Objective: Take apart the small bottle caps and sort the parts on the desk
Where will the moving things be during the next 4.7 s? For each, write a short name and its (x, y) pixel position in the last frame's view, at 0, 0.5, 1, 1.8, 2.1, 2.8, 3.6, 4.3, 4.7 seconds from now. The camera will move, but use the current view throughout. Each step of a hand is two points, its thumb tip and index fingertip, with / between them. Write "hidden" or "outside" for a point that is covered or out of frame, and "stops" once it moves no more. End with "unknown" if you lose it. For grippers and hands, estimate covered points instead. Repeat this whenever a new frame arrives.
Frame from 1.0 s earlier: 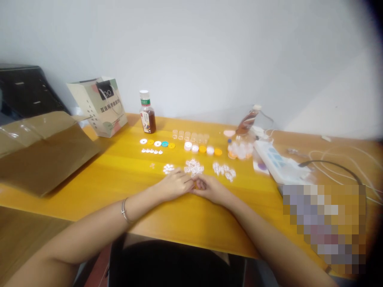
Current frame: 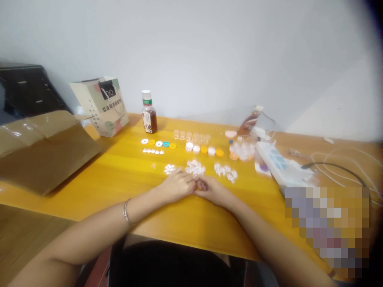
left hand: (195, 184)/(190, 185) (179, 168)/(178, 169) (169, 168)/(167, 170) (192, 184)/(189, 185) (191, 184)/(189, 185) (191, 185)/(188, 186) (189, 185)/(191, 186) (190, 186)/(189, 185) (161, 161)/(160, 162)

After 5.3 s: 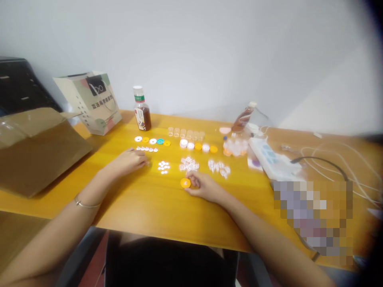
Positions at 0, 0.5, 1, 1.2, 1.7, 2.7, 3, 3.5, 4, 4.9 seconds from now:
flat orange disc: (186, 183) (185, 183) (172, 157) (143, 134) (139, 139) stops
small round white plug: hidden hidden (186, 187) (186, 187) (186, 187) hidden hidden hidden hidden (158, 150)
orange bottle cap: hidden hidden hidden hidden hidden hidden (226, 152) (217, 154) (184, 182) (182, 183)
clear plastic cover: hidden hidden hidden hidden hidden hidden hidden (224, 150) (188, 175) (189, 178)
left hand: (146, 162)/(145, 164) (178, 187)/(180, 180) (164, 161)/(165, 160) (141, 138)/(142, 139) (135, 138)/(136, 140) (189, 192)/(187, 194) (169, 170)/(172, 172) (160, 148)/(163, 150) (161, 149)/(165, 148) (184, 190)/(180, 183)
right hand: (187, 190)/(188, 182) (186, 190)/(187, 181) (187, 190)/(188, 176) (187, 189)/(188, 179) (188, 189)/(189, 184) (229, 151)/(229, 148) (226, 150)/(230, 150) (222, 150)/(227, 145) (187, 181)/(186, 170) (182, 183)/(194, 185)

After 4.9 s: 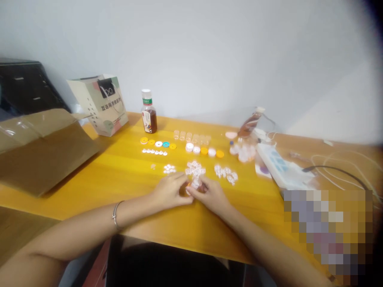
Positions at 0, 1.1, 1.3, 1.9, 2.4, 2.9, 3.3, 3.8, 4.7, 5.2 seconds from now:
orange bottle cap: (189, 188) (190, 189) (189, 189) (190, 190) (189, 189) (190, 197) (189, 193) (190, 193) (187, 183) (188, 189)
clear plastic cover: (196, 183) (196, 184) (196, 182) (196, 183) (196, 183) (199, 192) (197, 188) (203, 148) (176, 135) hidden
white plastic nozzle: (194, 184) (195, 185) (195, 184) (195, 185) (195, 185) (198, 193) (196, 190) (195, 190) (190, 178) (192, 184)
left hand: (190, 195)/(187, 188) (196, 196)/(189, 189) (195, 194)/(189, 189) (195, 195)/(191, 189) (192, 195)/(191, 190) (193, 205)/(193, 196) (193, 201)/(195, 192) (192, 202)/(196, 190) (189, 191)/(189, 179) (193, 197)/(186, 187)
right hand: (188, 188)/(201, 190) (194, 186)/(196, 181) (195, 185)/(197, 166) (196, 186)/(197, 172) (194, 189)/(195, 174) (198, 198)/(193, 194) (193, 193)/(193, 184) (204, 149)/(208, 145) (179, 137)/(183, 136) (189, 193)/(191, 185)

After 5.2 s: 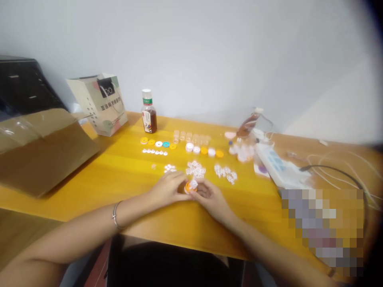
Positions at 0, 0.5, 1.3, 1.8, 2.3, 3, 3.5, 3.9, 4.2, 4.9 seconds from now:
white plastic nozzle: (193, 184) (190, 189) (188, 168) (197, 169) (196, 177) (197, 181) (197, 174) (191, 167) (191, 166) (197, 173)
left hand: (195, 196)/(187, 187) (190, 189)/(194, 189) (189, 171)/(185, 169) (196, 176)/(197, 169) (194, 182)/(201, 172) (193, 184)/(201, 179) (192, 177)/(199, 171) (186, 171)/(192, 163) (188, 172)/(192, 162) (195, 177)/(194, 167)
right hand: (191, 193)/(192, 185) (190, 197)/(187, 188) (197, 191)/(197, 181) (202, 174)/(201, 172) (200, 175)/(199, 174) (199, 179)/(193, 179) (199, 174)/(197, 176) (205, 165)/(201, 167) (197, 167)/(196, 167) (198, 176)/(196, 173)

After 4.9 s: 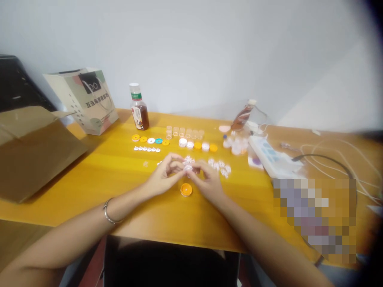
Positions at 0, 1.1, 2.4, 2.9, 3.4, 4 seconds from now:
white plastic nozzle: (188, 168) (189, 171) (178, 165) (178, 165) stops
left hand: (185, 172)/(185, 163) (186, 173)/(186, 182) (179, 168)/(176, 177) stops
right hand: (189, 171)/(186, 168) (192, 165)/(190, 172) (189, 167)/(187, 162) (185, 170)/(182, 163) (185, 170)/(182, 162) (187, 171)/(187, 157)

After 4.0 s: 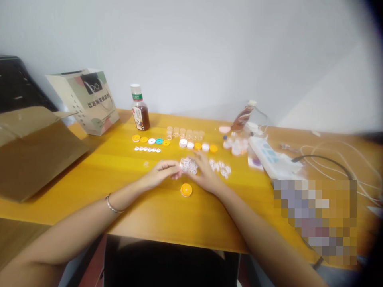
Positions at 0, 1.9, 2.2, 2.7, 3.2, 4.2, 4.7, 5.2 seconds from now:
orange bottle cap: (186, 190) (186, 189) (186, 189) (187, 186) (201, 159) (189, 142) stops
left hand: (181, 168)/(179, 176) (177, 213)/(183, 196) (185, 200)/(186, 188) (189, 196)/(185, 186) (185, 191)/(186, 185) (184, 193)/(187, 185) (183, 192)/(185, 186) (182, 188)/(185, 190)
right hand: (188, 171)/(188, 157) (188, 198)/(190, 190) (188, 197)/(189, 191) (188, 194)/(190, 188) (198, 163)/(201, 160) (191, 146)/(192, 142) (188, 195)/(187, 186) (187, 191)/(190, 188)

